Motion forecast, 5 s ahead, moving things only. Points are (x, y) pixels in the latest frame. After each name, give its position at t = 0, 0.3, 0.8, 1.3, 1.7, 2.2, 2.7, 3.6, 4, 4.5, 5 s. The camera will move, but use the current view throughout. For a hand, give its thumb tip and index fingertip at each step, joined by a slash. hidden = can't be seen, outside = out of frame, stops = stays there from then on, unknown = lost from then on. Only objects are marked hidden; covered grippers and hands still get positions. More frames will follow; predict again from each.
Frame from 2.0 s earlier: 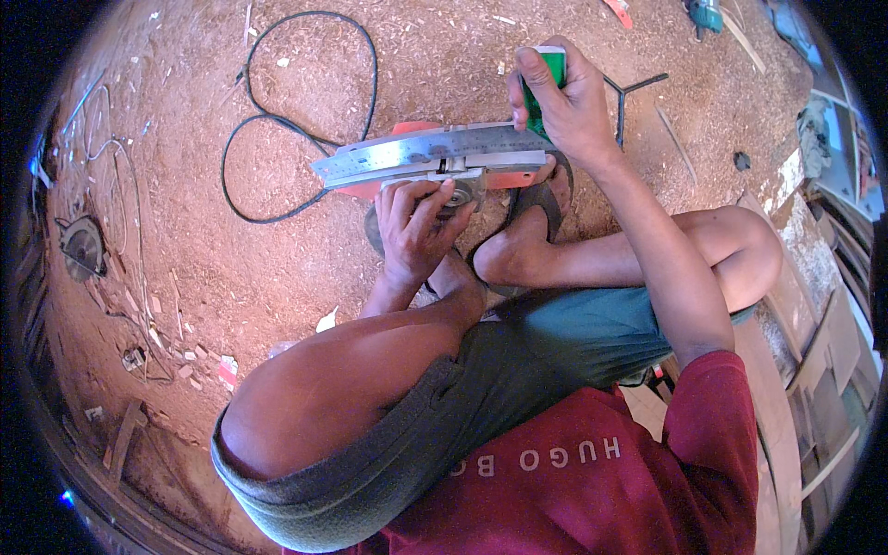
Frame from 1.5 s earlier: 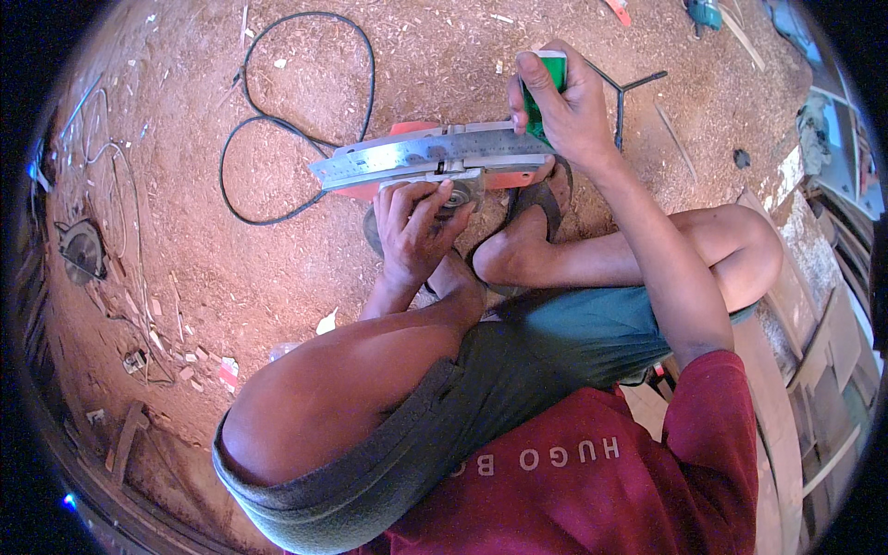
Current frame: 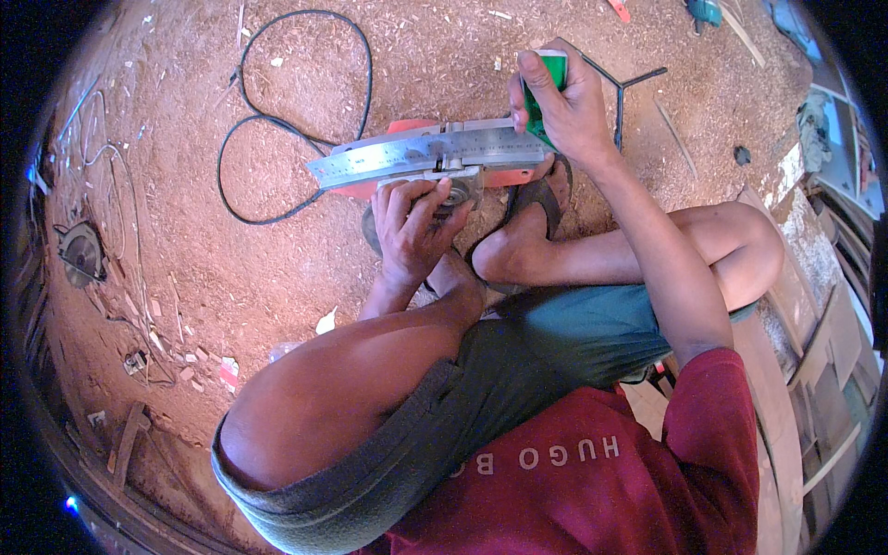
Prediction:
steel try square with green handle: (459, 146) (460, 145) (460, 145) (461, 145) (461, 145) (462, 144) (462, 145) (460, 28) stops
left hand: (464, 209)/(448, 184) (462, 209)/(449, 183) (463, 208)/(448, 184) (463, 208)/(449, 184) (464, 209)/(449, 184) (462, 209)/(448, 184) (462, 207)/(448, 184) (464, 216)/(460, 186) (462, 219)/(468, 188) stops
right hand: (520, 58)/(523, 74) (519, 56)/(525, 74) (516, 59)/(524, 74) (516, 58)/(525, 75) (517, 59)/(520, 74) (517, 59)/(523, 75) (517, 58)/(523, 76) (478, 102)/(474, 87) (462, 161)/(456, 154) (462, 160)/(461, 152) (462, 130)/(454, 125)

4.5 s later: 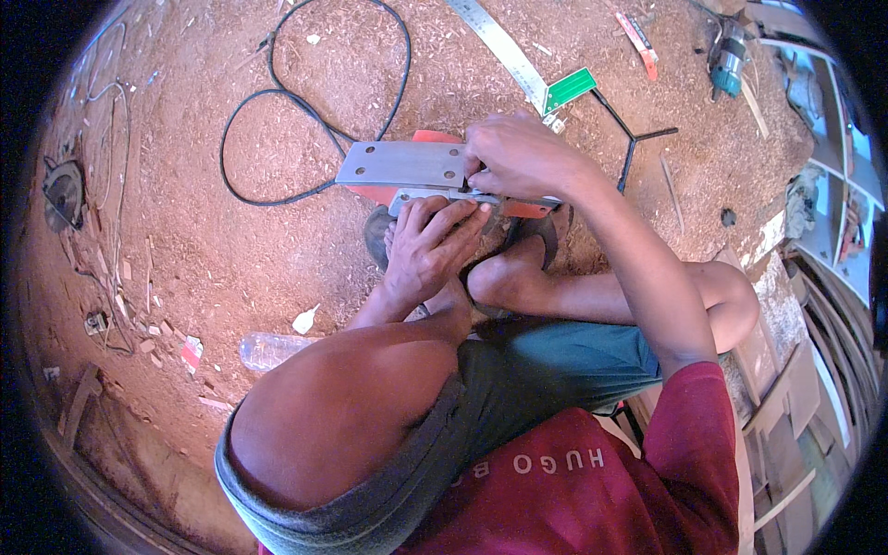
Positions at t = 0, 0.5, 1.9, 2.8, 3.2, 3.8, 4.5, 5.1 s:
steel try square with green handle: (509, 55) (509, 55) (500, 60) (559, 37) (490, 121) (483, 136) stops
left hand: (473, 244)/(487, 211) (469, 246)/(486, 210) (473, 234)/(460, 206) stops
right hand: (482, 183)/(481, 174) (485, 153)/(477, 147) (534, 92)/(580, 84) (620, 41)/(618, 41) (580, 62)/(574, 73) (565, 78)/(561, 90) stops

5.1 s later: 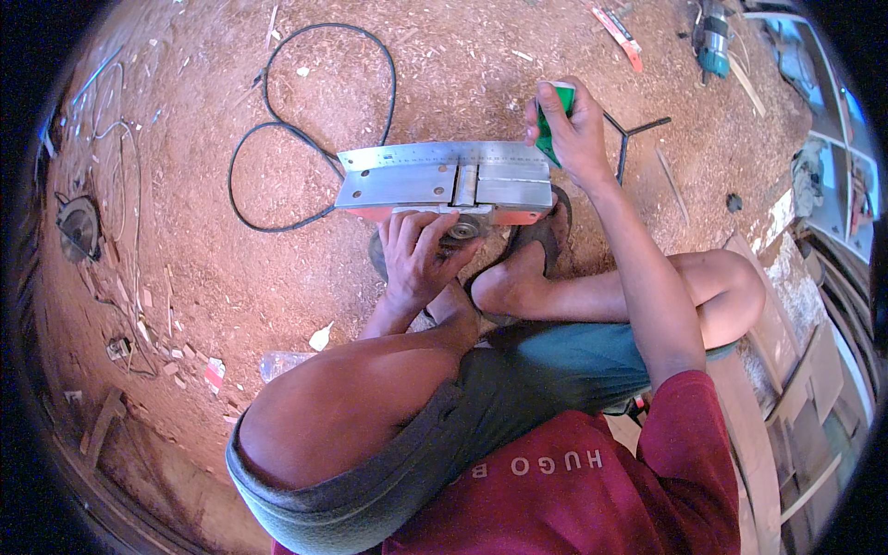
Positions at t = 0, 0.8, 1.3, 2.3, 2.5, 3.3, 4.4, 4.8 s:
steel try square with green handle: (466, 151) (467, 150) (468, 150) (469, 174) (468, 174) (471, 182) stops
right hand: (538, 84)/(539, 98) (537, 84)/(538, 97) (537, 85)/(538, 97) (541, 98)/(543, 111) (539, 99)/(541, 113) (543, 107)/(542, 122) stops

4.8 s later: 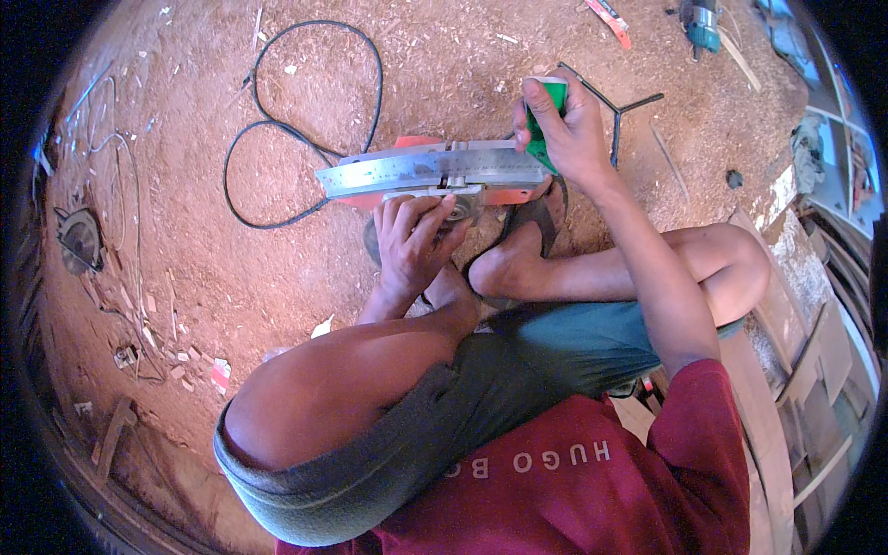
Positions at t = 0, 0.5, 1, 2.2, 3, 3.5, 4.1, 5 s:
steel try square with green handle: (458, 164) (462, 163) (460, 162) (461, 163) (460, 163) (461, 164) (456, 129) (456, 131)
right hand: (524, 82)/(524, 96) (522, 85)/(521, 99) (524, 84)/(524, 98) (524, 84)/(525, 100) (523, 85)/(522, 96) (525, 85)/(525, 98) (522, 58)/(525, 73) (520, 60)/(520, 73)

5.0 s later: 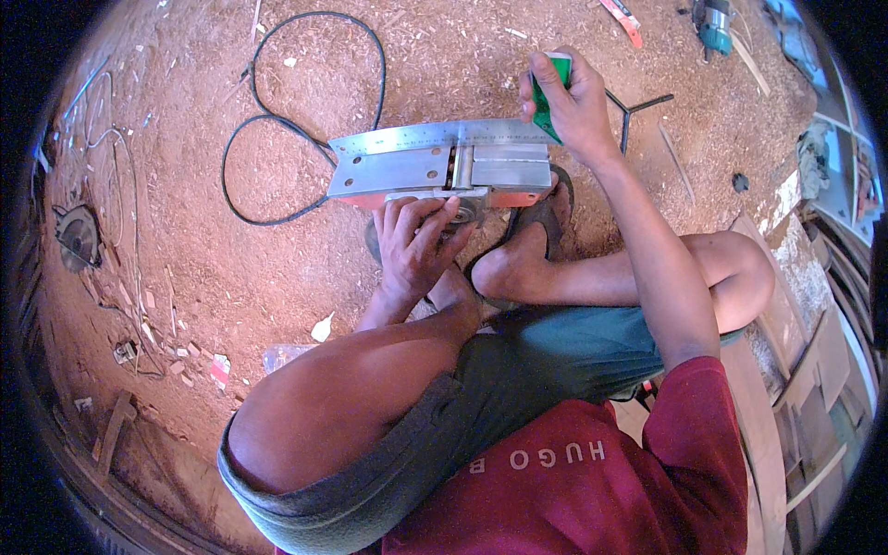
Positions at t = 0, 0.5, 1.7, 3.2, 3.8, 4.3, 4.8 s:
steel try square with green handle: (462, 130) (461, 131) (462, 130) (456, 47) (438, 12) stops
black Y-shaped socket wrench: (632, 114) (632, 114) (632, 114) (632, 114) (625, 108) (658, 41) outside
right hand: (531, 57)/(530, 71) (530, 56)/(529, 72) (528, 58)/(527, 70) (565, 19)/(542, 27) (610, 106)/(616, 91) (647, 18)/(648, 26) outside

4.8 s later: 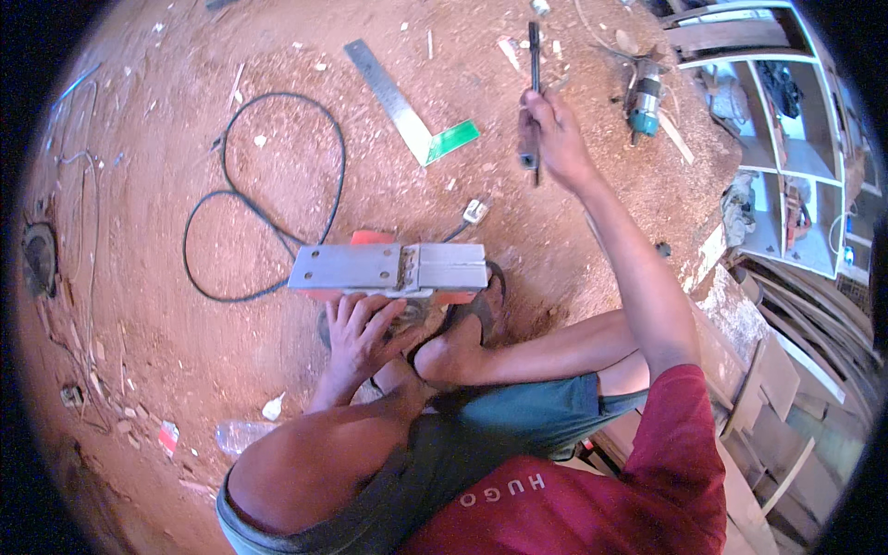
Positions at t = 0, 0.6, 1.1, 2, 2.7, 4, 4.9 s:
black Y-shaped socket wrench: (534, 104) (441, 155) (422, 182) (422, 187) (413, 193) (411, 160) (419, 167)
right hand: (524, 93)/(527, 104) (436, 176)/(425, 162) (420, 207)/(411, 194) (420, 212)/(415, 198) (410, 212)/(407, 190) (403, 174)/(404, 158) (411, 179)/(411, 166)

